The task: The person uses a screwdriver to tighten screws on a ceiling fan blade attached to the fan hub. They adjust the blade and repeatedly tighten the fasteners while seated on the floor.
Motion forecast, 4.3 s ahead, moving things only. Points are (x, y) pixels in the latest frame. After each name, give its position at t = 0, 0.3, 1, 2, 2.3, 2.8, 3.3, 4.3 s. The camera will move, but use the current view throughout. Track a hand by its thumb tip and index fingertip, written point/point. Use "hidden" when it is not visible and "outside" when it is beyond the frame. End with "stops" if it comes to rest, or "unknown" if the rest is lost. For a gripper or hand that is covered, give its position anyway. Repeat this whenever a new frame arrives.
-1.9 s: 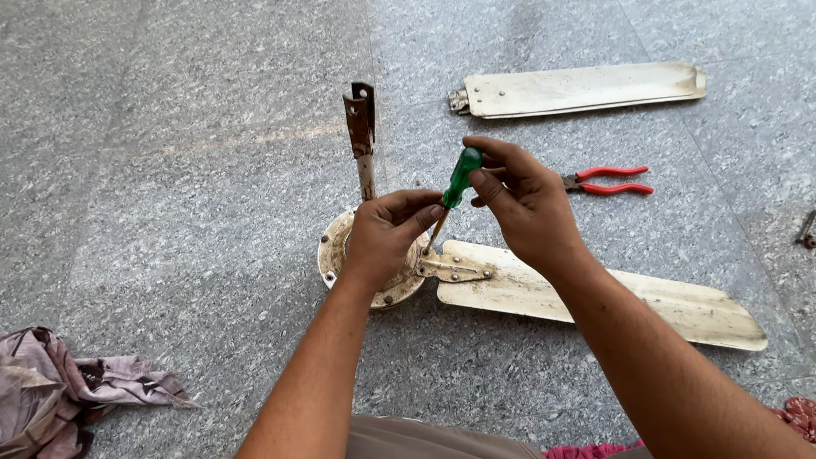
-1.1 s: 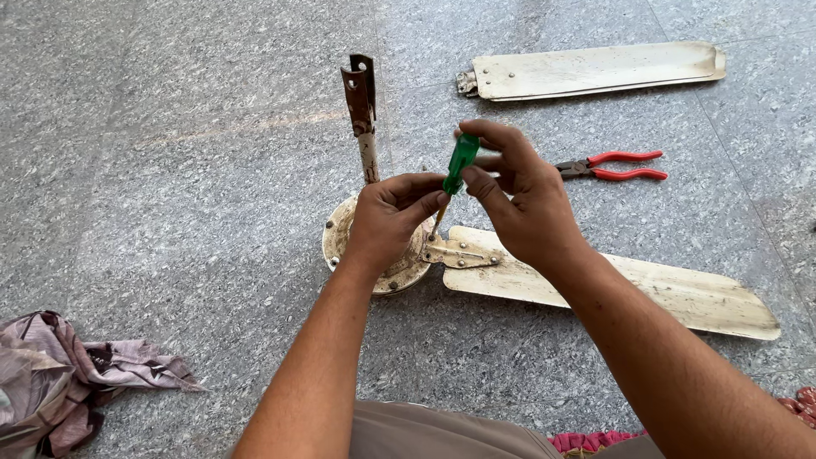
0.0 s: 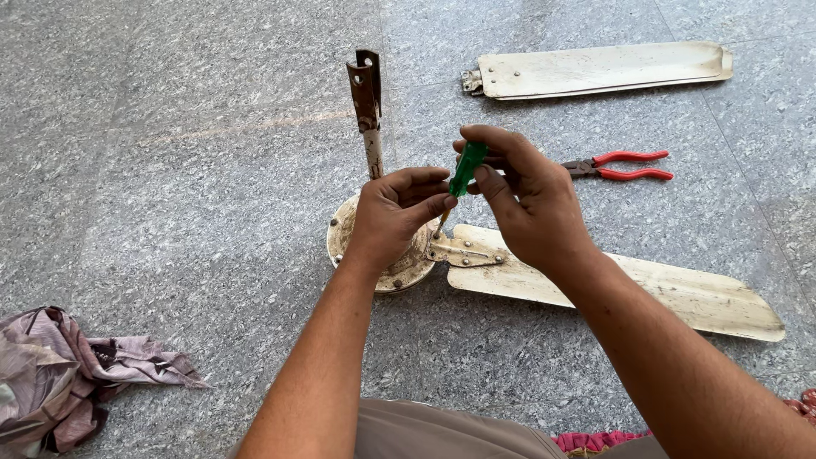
right hand: (474, 172)/(465, 134) (477, 170)/(471, 134) (480, 166)/(478, 131) (462, 184)/(458, 149) (453, 190)/(460, 163) (453, 193)/(463, 167) (463, 183)/(465, 156) (467, 183)/(463, 164)

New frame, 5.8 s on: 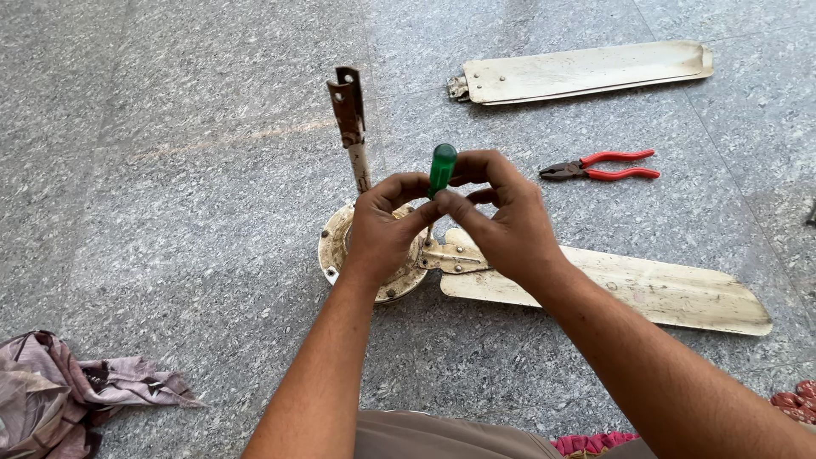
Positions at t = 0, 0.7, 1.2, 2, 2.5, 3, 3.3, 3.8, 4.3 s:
green-handled screwdriver: (437, 186) (442, 183) (444, 183) (443, 179) (447, 185) (449, 188) (455, 186) (467, 180) (461, 185)
right hand: (443, 199)/(450, 173) (454, 185)/(450, 163) (458, 179)/(454, 159) (443, 194)/(449, 161) (458, 182)/(448, 158) (455, 186)/(446, 158) (468, 175)/(460, 150) (486, 164)/(481, 137) (476, 173)/(466, 150)

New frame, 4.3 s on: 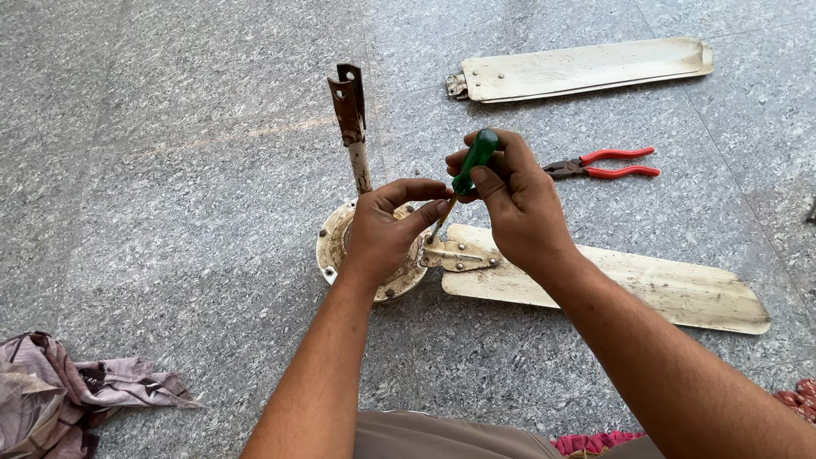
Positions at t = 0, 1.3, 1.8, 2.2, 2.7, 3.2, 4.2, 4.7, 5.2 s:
right hand: (478, 171)/(468, 147) (465, 180)/(444, 158) (449, 197)/(440, 164) (455, 192)/(439, 159) (450, 188)/(448, 161) (448, 192)/(448, 155) (451, 188)/(451, 150) (452, 185)/(455, 151) (458, 180)/(452, 148)

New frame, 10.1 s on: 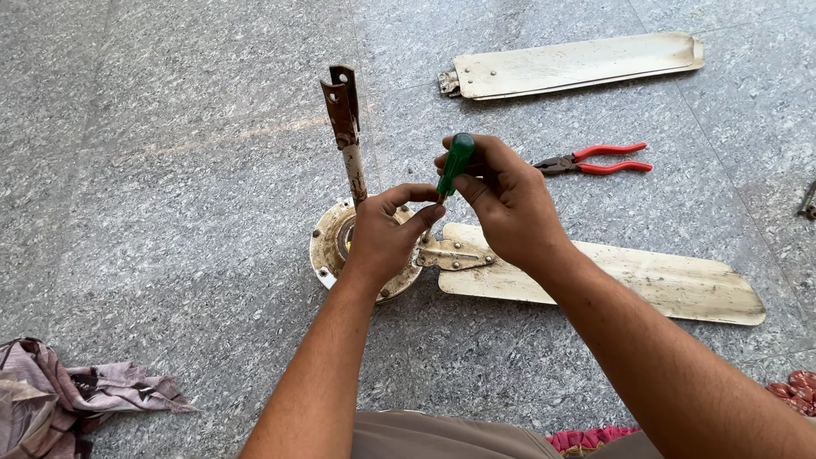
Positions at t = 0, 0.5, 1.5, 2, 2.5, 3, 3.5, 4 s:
right hand: (456, 179)/(447, 148) (452, 182)/(445, 156) (451, 185)/(446, 155) (447, 188)/(445, 159) stops

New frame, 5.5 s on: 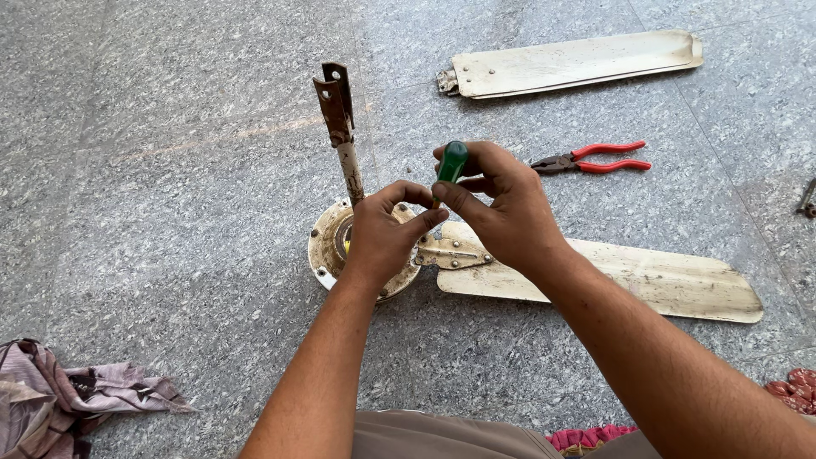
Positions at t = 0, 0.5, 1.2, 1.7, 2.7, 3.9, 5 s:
right hand: (439, 191)/(440, 161) (439, 190)/(441, 163) (450, 179)/(449, 146) (450, 178)/(447, 147) (449, 181)/(445, 146) (442, 185)/(441, 148) (439, 187)/(443, 152)

